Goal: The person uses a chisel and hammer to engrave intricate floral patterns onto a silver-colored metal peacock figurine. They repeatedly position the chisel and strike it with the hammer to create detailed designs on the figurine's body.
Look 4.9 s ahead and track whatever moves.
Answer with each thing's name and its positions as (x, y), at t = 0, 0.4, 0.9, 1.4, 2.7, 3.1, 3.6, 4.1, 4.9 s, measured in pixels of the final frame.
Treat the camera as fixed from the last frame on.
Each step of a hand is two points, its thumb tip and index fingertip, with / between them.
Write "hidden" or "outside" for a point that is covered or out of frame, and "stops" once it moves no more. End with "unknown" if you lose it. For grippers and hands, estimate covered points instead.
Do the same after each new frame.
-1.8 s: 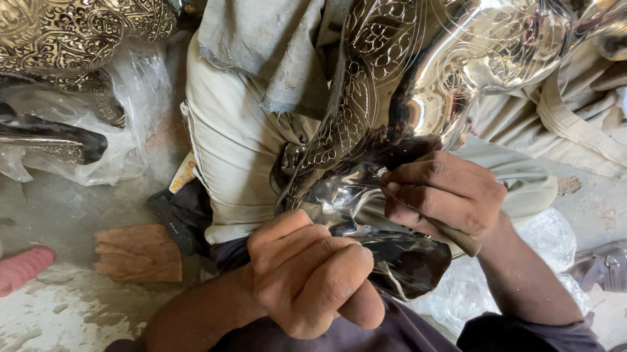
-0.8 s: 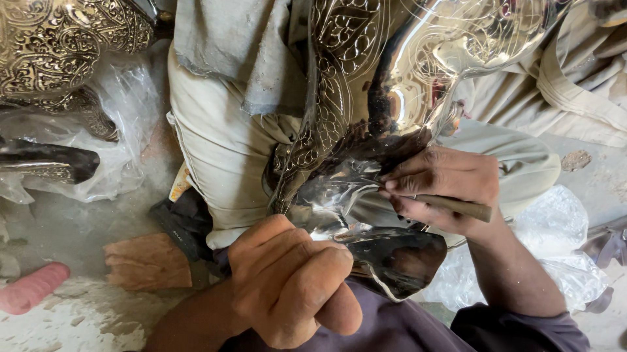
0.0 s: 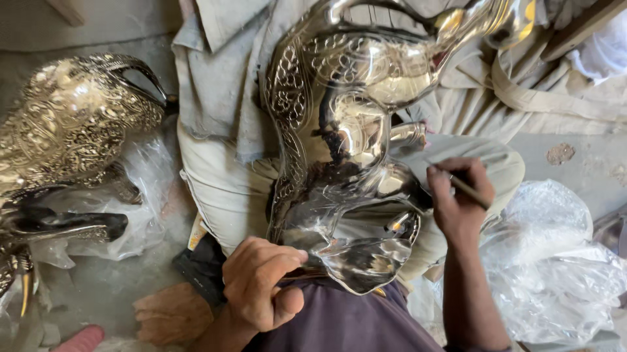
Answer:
shiny partly engraved metal figurine: (348, 137) (344, 136) (335, 141) (279, 145) (286, 131) (284, 128) (284, 132) (276, 135) (292, 131)
thin engraving chisel: (460, 185) (447, 192) (410, 201) (416, 180) (336, 199) (332, 203) (331, 191) (322, 189) (335, 192)
left hand: (298, 295)/(293, 258) (310, 286)/(305, 259) (320, 274)/(315, 237) (313, 266)/(295, 229) (293, 267)/(299, 228) (294, 275)/(303, 229) (302, 266)/(305, 231) (300, 275)/(302, 231) (324, 279)/(307, 233)
right hand: (434, 169)/(443, 171) (430, 175)/(441, 174) (391, 183)/(397, 181) (379, 172)/(385, 169) (303, 175)/(314, 176) (302, 184)/(313, 181) (301, 182)/(307, 176) (293, 186)/(303, 176) (300, 180)/(317, 176)

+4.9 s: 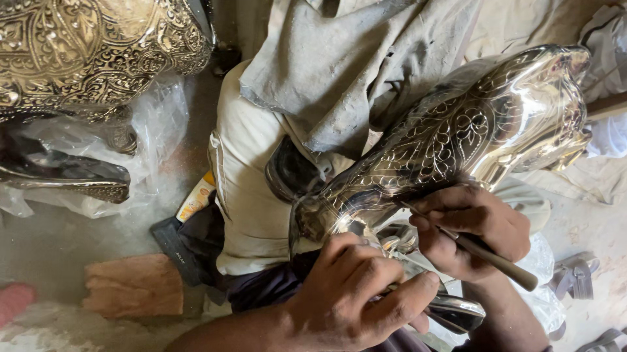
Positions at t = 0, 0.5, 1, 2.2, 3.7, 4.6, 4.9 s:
shiny partly engraved metal figurine: (431, 156) (432, 158) (436, 156) (430, 156) (407, 139) (389, 139) (391, 138)
thin engraving chisel: (468, 244) (457, 242) (461, 249) (457, 245) (432, 190) (427, 183) (440, 185)
left hand: (430, 333)/(428, 280) (429, 320)/(436, 278) (428, 316)/(434, 277) (429, 317)/(429, 279) (425, 317)/(432, 287) (417, 314)/(426, 287) (413, 315)/(425, 288)
right hand: (419, 213)/(442, 216) (414, 214)/(434, 213) (416, 216)/(428, 214) (414, 215)/(434, 217) (396, 210)/(396, 196) (380, 211)/(399, 200) (388, 201)/(415, 207)

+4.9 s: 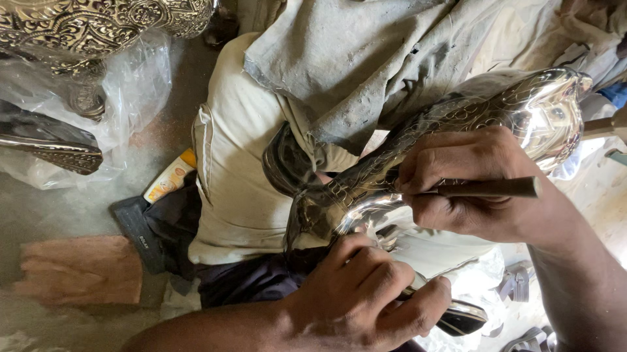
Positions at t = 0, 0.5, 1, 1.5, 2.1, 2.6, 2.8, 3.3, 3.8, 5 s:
shiny partly engraved metal figurine: (416, 137) (432, 148) (444, 161) (444, 161) (439, 163) (438, 163) (430, 151) (417, 148) (410, 150) (427, 158)
thin engraving chisel: (465, 189) (501, 214) (437, 255) (433, 258) (427, 258) (474, 246) (477, 215) (460, 211) (456, 214) (437, 251)
left hand: (422, 315)/(441, 288) (422, 315)/(444, 288) (436, 330)/(442, 295) (436, 321)/(432, 300) (427, 312)/(420, 299) (448, 324)/(437, 301) (444, 324)/(430, 303) (427, 305)/(416, 303) (418, 302)/(409, 297) (427, 308)/(412, 300)
right hand: (413, 200)/(433, 208) (440, 214)/(438, 207) (402, 221)/(423, 227) (400, 219)/(418, 223) (389, 222)/(408, 228) (433, 219)/(432, 213) (430, 226)/(429, 214) (406, 213)/(414, 209) (400, 226)/(421, 216) (401, 224)/(415, 221)

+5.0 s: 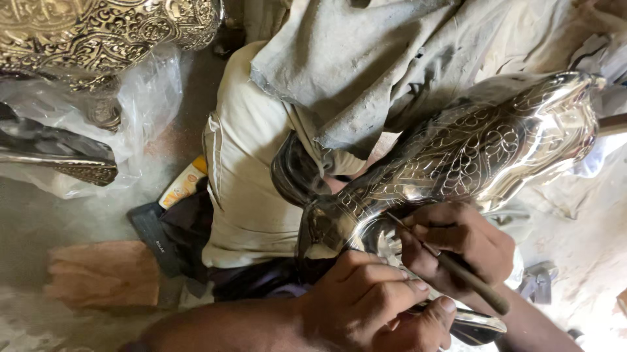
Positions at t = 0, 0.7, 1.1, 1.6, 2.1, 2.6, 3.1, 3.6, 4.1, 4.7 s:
shiny partly engraved metal figurine: (436, 166) (448, 171) (452, 167) (453, 165) (451, 170) (455, 168) (455, 164) (458, 169) (453, 165) (451, 167)
thin engraving chisel: (449, 262) (439, 266) (454, 265) (458, 259) (456, 266) (459, 259) (462, 265) (472, 254) (467, 251) (472, 260)
left hand: (438, 321)/(422, 313) (449, 321)/(445, 310) (446, 337)/(439, 309) (443, 333)/(443, 306) (441, 335)/(437, 307) (440, 329)/(438, 307) (443, 332)/(441, 302) (439, 329)/(442, 301) (436, 333)/(433, 302) (445, 325)/(432, 298)
right hand: (411, 233)/(425, 230) (399, 233)/(413, 236) (422, 235)/(444, 236) (425, 225)/(440, 228) (422, 236)/(433, 233) (430, 230)/(441, 228) (427, 236)/(434, 232) (437, 228)/(449, 227) (427, 229)/(442, 228) (429, 233)/(439, 234)

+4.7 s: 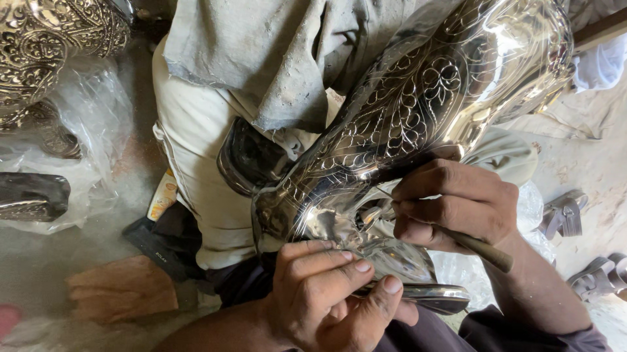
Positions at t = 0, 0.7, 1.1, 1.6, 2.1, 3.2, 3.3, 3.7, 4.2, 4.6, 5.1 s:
thin engraving chisel: (446, 230) (462, 220) (459, 220) (451, 228) (442, 235) (452, 231) (449, 231) (441, 238) (445, 220) (446, 223) (452, 229)
left hand: (422, 310)/(393, 289) (424, 310)/(401, 291) (423, 308)/(401, 289) (418, 311)/(395, 290) (421, 307)/(410, 295) (416, 310)/(400, 293) (421, 312)/(398, 292) (415, 315)/(402, 297) (417, 312)/(400, 292) (415, 312)/(398, 293) (418, 311)/(395, 289)
right hand: (393, 207)/(403, 206) (421, 190)/(434, 187) (416, 190)/(443, 193) (414, 190)/(438, 201) (407, 195)/(428, 208) (412, 190)/(430, 198) (409, 190)/(428, 199) (400, 208)/(421, 210) (399, 193)/(417, 192) (392, 200)/(408, 196) (395, 206)/(412, 206)

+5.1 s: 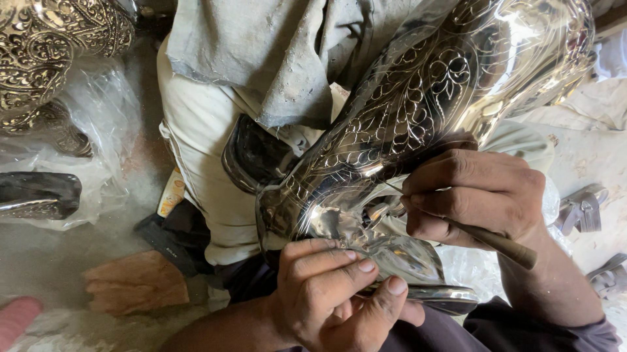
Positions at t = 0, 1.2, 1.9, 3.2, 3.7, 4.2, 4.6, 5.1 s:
shiny partly engraved metal figurine: (411, 117) (470, 161) (449, 166) stops
thin engraving chisel: (460, 227) (502, 304) (328, 168) (392, 206) (446, 225) (489, 240) (377, 165) (394, 177)
flat wooden mallet stick: hidden hidden hidden outside outside (510, 249) (535, 218) (569, 170)
left hand: (424, 312)/(398, 290) (429, 346)/(409, 281) (361, 170)/(350, 148) (431, 218)/(412, 198) (453, 225)/(459, 188) (438, 215)/(463, 219) (409, 192)/(383, 166) (423, 201)/(396, 179)
right hand: (400, 203)/(417, 203) (499, 286)/(477, 274) (558, 232)/(547, 227) outside outside (508, 265)/(540, 260) (537, 250)/(568, 238) outside

